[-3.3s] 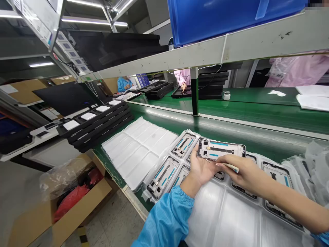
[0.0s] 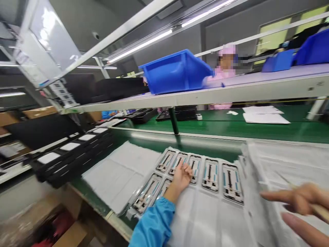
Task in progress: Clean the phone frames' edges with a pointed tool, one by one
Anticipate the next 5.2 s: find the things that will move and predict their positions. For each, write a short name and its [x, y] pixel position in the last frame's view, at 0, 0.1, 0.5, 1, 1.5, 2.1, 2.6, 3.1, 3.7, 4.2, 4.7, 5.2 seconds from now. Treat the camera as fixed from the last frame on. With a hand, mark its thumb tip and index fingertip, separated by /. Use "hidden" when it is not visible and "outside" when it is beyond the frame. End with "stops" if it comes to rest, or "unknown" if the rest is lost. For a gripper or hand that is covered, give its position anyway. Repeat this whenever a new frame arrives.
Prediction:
cream-handled pointed tool: hidden [242, 184] [172, 170] [172, 185] [173, 180] [169, 173] hidden hidden hidden [202, 177] [203, 175] [203, 171]
phone frame with blue strips: [163, 190] [163, 190] [163, 190] [163, 190] [163, 190] [157, 202] [203, 155] [204, 157] [203, 158] [204, 158] [208, 155] [205, 153]
left hand: [185, 161]/[184, 169] [186, 162]/[185, 170] [149, 182]/[145, 191] [133, 211]/[133, 227] [128, 213]/[131, 228] [135, 212]/[130, 227] [183, 171]/[188, 171] [192, 157]/[197, 159] [188, 157]/[191, 157] [191, 155]/[196, 158] [195, 152]/[202, 158] [193, 149]/[199, 160]

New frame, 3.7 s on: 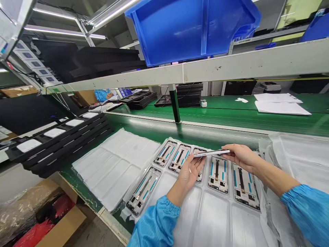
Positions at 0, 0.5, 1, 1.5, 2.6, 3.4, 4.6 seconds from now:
cream-handled pointed tool: hidden [213, 180] [212, 175] [212, 170] [217, 158] stops
phone frame with blue strips: [212, 153] [215, 155] [220, 151] [217, 148] [202, 159] stops
left hand: [193, 152]/[196, 151] [197, 149]/[203, 153] [203, 146]/[212, 155] [200, 143]/[207, 157] [200, 152]/[198, 156] [202, 153]/[200, 155] [199, 152]/[201, 155]
right hand: [220, 148]/[225, 147] [206, 168]/[208, 175] [208, 171]/[208, 174] [209, 171]/[210, 170] [211, 158]/[215, 163] [210, 161]/[210, 164] [205, 159]/[214, 162]

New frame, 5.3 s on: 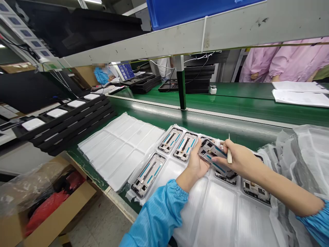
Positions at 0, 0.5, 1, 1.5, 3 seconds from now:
cream-handled pointed tool: [229, 151] [233, 148] [233, 142] [224, 152] [220, 157]
phone frame with blue strips: [216, 156] [218, 153] [218, 149] [221, 148] [217, 145]
left hand: [201, 137]/[213, 141] [198, 139]/[211, 138] [198, 139]/[217, 142] [197, 140]/[212, 142] [193, 140]/[209, 139]
right hand: [213, 157]/[227, 153] [219, 149]/[231, 151] [225, 139]/[228, 139] [213, 151]/[216, 162] [213, 158]/[208, 160]

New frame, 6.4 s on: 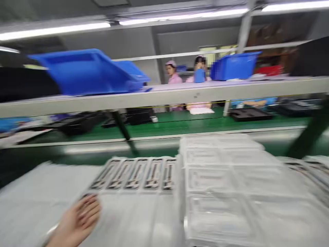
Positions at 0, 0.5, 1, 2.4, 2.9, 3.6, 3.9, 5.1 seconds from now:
cream-handled pointed tool: hidden hidden [81, 204] [71, 186] [118, 169] [162, 154] [162, 147] [142, 168]
phone frame with blue strips: [68, 229] [68, 229] [68, 229] [45, 224] [137, 160] [142, 164] stops
left hand: [106, 188]/[101, 195] outside outside outside [110, 170]/[124, 171] [123, 164]/[135, 164] [127, 164]/[134, 167] [132, 158]/[139, 162]

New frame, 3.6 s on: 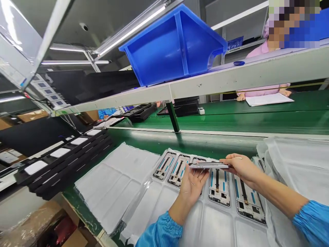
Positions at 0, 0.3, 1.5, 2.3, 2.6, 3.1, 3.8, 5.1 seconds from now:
cream-handled pointed tool: [236, 158] [241, 151] [220, 177] [218, 173] stops
phone frame with blue strips: [208, 165] [207, 163] [215, 167] [203, 172] stops
left hand: [186, 161]/[196, 162] [189, 161]/[196, 166] [201, 158]/[205, 163] [202, 166]/[201, 168] [204, 168]/[201, 169] [204, 168]/[200, 168] [204, 168]/[201, 169] [202, 166]/[200, 170]
right hand: [218, 161]/[227, 160] [224, 150]/[233, 150] [210, 174]/[216, 182] [211, 174]/[216, 180] [215, 175]/[216, 182] [224, 179]/[216, 186] [211, 175]/[216, 185] [212, 174]/[216, 182]

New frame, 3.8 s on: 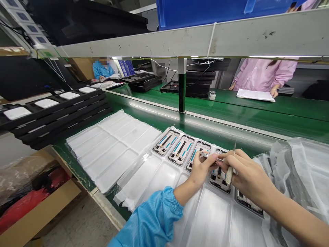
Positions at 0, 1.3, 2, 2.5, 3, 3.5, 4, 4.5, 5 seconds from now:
left hand: [217, 154]/[207, 154] [214, 151]/[207, 154] [213, 151]/[207, 154] [213, 151]/[207, 155] [213, 153]/[208, 154] [214, 152]/[208, 154] [214, 152]/[207, 153] [199, 143]/[208, 147] [194, 143]/[216, 149]
right hand: [224, 162]/[228, 174] [226, 162]/[229, 171] [228, 165]/[227, 173] [222, 162]/[228, 168] [217, 161]/[229, 165] [219, 161]/[228, 165] [222, 163]/[228, 167] [214, 162]/[230, 165] [218, 163]/[227, 162]

